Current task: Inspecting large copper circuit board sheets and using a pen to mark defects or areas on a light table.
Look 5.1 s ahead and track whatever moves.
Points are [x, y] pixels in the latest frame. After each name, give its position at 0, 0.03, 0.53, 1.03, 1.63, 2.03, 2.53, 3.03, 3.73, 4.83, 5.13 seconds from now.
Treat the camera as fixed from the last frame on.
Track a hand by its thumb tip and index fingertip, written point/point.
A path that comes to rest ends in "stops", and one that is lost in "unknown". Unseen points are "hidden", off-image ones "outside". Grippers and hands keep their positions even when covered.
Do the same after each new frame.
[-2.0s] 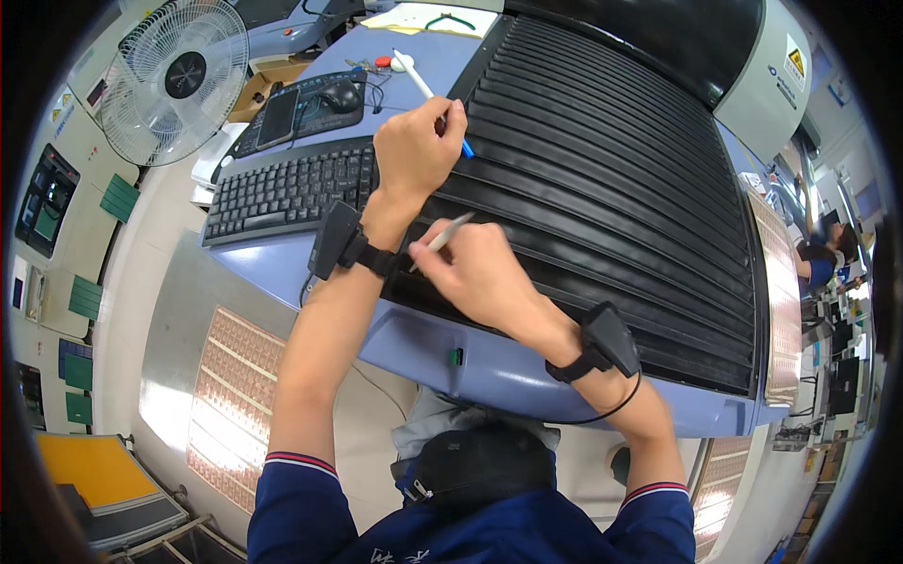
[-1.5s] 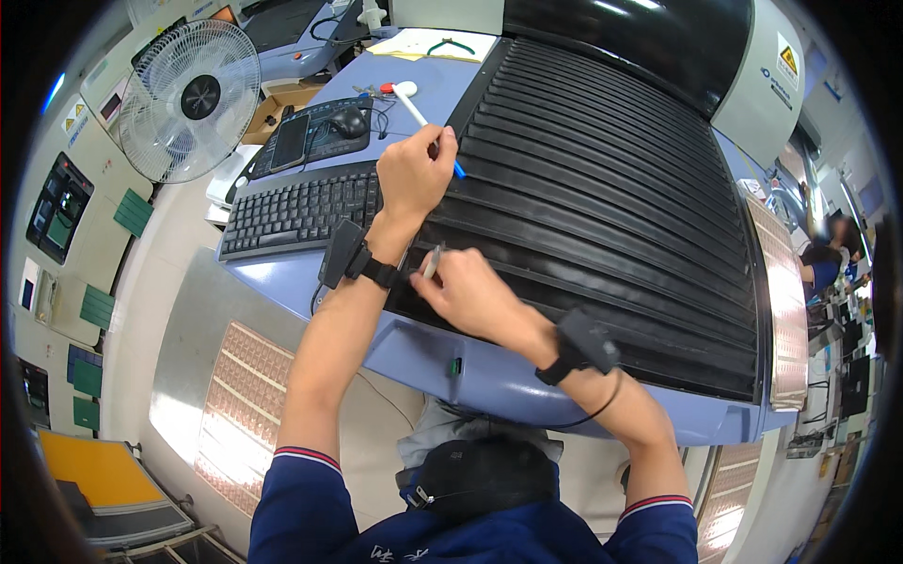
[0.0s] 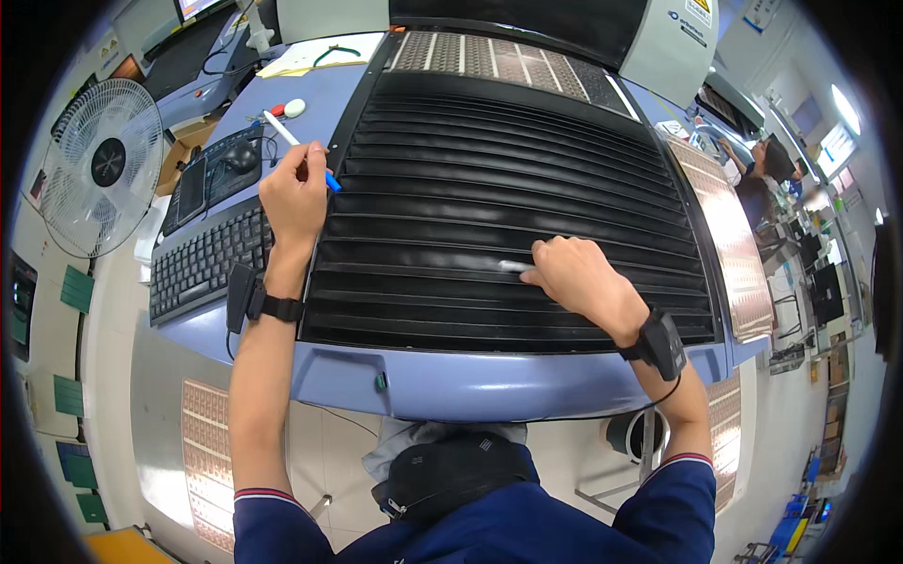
white marker pen with blue cap: [302, 151] [301, 151] [520, 246] [574, 206] [636, 161] [563, 217] [550, 252] [542, 247] [526, 240] [421, 143] [392, 122]
slim white craft knife: [539, 268] [536, 273] hidden hidden hidden hidden hidden [580, 327] stops
copper circuit board sheet: [487, 62] [487, 62] [487, 62] [485, 138] [498, 116] [467, 144] [526, 156] [534, 156] [546, 157] [645, 101] hidden
left hand: [315, 146]/[320, 152] [317, 146]/[322, 152] [472, 263]/[486, 228] [363, 137]/[345, 117] [427, 184]/[410, 151] [396, 215]/[382, 191] [398, 226]/[377, 203] [379, 210]/[357, 209] [189, 287]/[173, 284] [397, 197]/[389, 226] [372, 169]/[374, 199]
right hand: [526, 269]/[542, 256] [534, 276]/[549, 259] [512, 232]/[511, 216] [550, 209]/[550, 183] [598, 159]/[574, 152] [541, 210]/[543, 200] [531, 242]/[540, 220] [519, 251]/[534, 226] [509, 248]/[527, 229] [556, 302]/[540, 258] [590, 502]/[537, 516]

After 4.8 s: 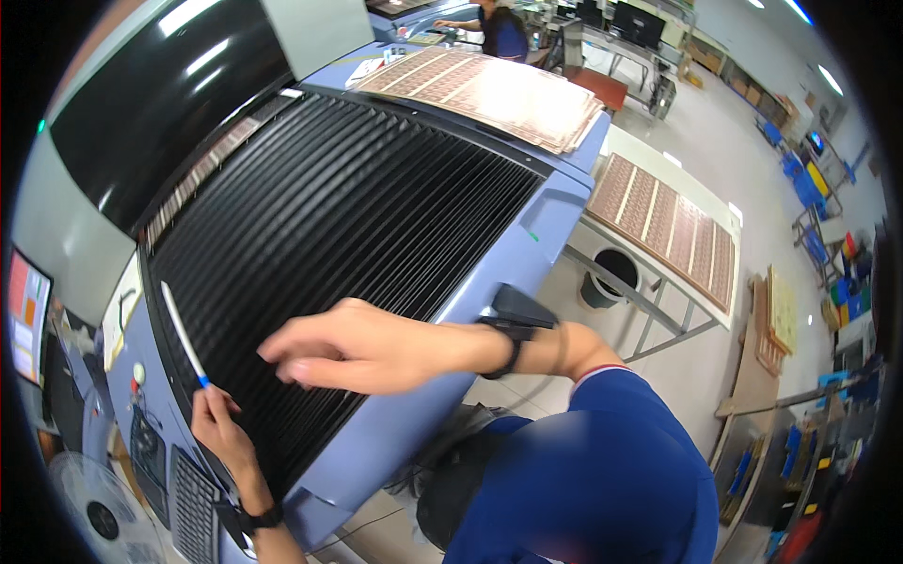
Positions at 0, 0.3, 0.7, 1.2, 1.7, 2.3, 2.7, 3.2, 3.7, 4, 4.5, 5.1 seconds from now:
white marker pen with blue cap: [185, 338] [166, 341] [171, 342] [173, 331] [179, 334] [172, 348] [170, 366] [155, 364] [153, 358] [157, 359] [163, 372] [123, 402]
slim white craft knife: [350, 357] [350, 357] [350, 357] [350, 357] [350, 357] [350, 357] [321, 311] [318, 326] [318, 328] [321, 332] [333, 321] [338, 330]
left hand: [207, 386]/[228, 402] [186, 381]/[209, 392] [186, 379]/[207, 387] [190, 375]/[208, 382] [197, 380]/[214, 386] [195, 386]/[215, 394] [190, 414]/[209, 421] [177, 408]/[203, 419] [175, 406]/[199, 420] [179, 402]/[203, 416] [182, 414]/[201, 420] [159, 447]/[176, 443]
right hand: [300, 371]/[271, 350] [443, 517]/[454, 534] outside [547, 378]/[545, 380] [566, 339]/[556, 342] [353, 305]/[348, 298] [324, 351]/[320, 332] [323, 367]/[318, 354] [318, 366]/[313, 353] [323, 372]/[317, 360] [336, 361]/[326, 347] [332, 356]/[327, 345]

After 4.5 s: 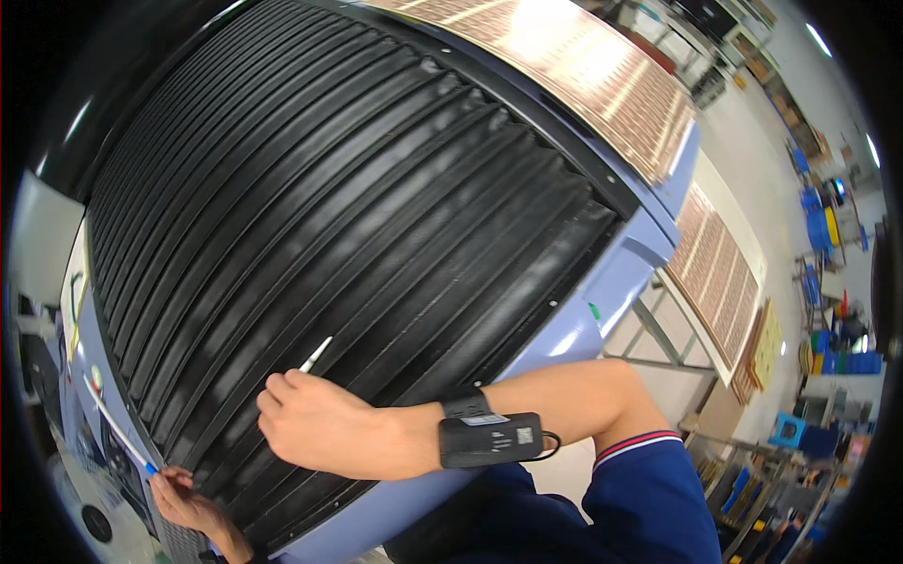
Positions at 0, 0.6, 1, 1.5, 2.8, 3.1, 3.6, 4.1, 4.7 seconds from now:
white marker pen with blue cap: [120, 430] [96, 477] hidden hidden [279, 277] [316, 222] [300, 377] [520, 380] [434, 449]
slim white craft knife: [301, 372] [305, 384] [304, 387] [288, 389] [357, 472] stops
copper circuit board sheet: hidden hidden hidden hidden [151, 507] [166, 478] outside [243, 471] [243, 469]
left hand: [152, 476]/[171, 474] [144, 517]/[156, 503] [132, 553]/[136, 527] [129, 535]/[135, 509] [184, 440]/[171, 441] [160, 434]/[152, 434] [171, 509]/[130, 465] outside outside
right hand: [310, 435]/[297, 418] [307, 441]/[298, 423] [328, 431]/[288, 404] [322, 406]/[284, 389] [256, 294]/[249, 262] [313, 259]/[292, 219] [287, 403]/[263, 348] [484, 370]/[485, 375] [368, 473]/[367, 463]

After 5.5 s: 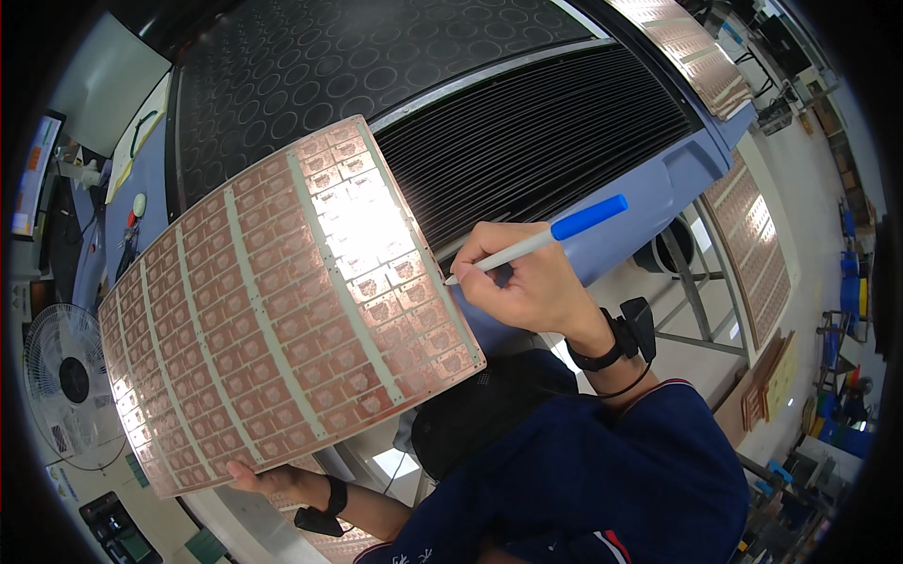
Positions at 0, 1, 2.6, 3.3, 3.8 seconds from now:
white marker pen with blue cap: [536, 241] [604, 226] [737, 213] [787, 284] [842, 286]
copper circuit board sheet: [275, 310] [178, 522] [299, 526] stops
copper circuit board sheet: [748, 247] [748, 247] [748, 247] [820, 224] hidden
left hand: [227, 466]/[205, 439] outside [299, 453]/[289, 444] [277, 442]/[267, 447] [266, 436]/[246, 413]
right hand: [467, 273]/[470, 278] [556, 224]/[550, 224] [731, 210]/[743, 200] [790, 282]/[795, 276] [852, 232]/[845, 209]

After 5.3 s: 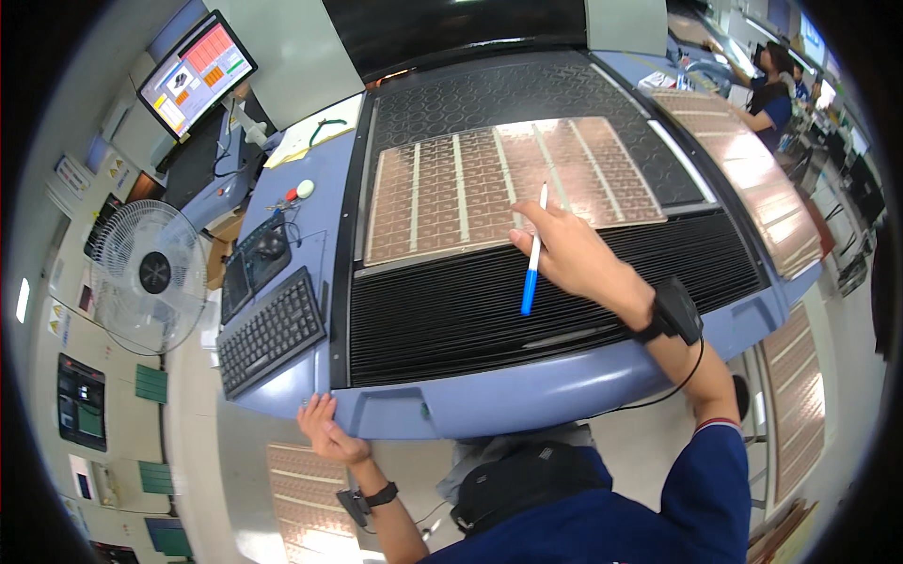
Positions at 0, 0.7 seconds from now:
left hand: [327, 422]/[331, 400] [298, 407]/[307, 394]
right hand: [515, 238]/[521, 220] [504, 271]/[515, 237]

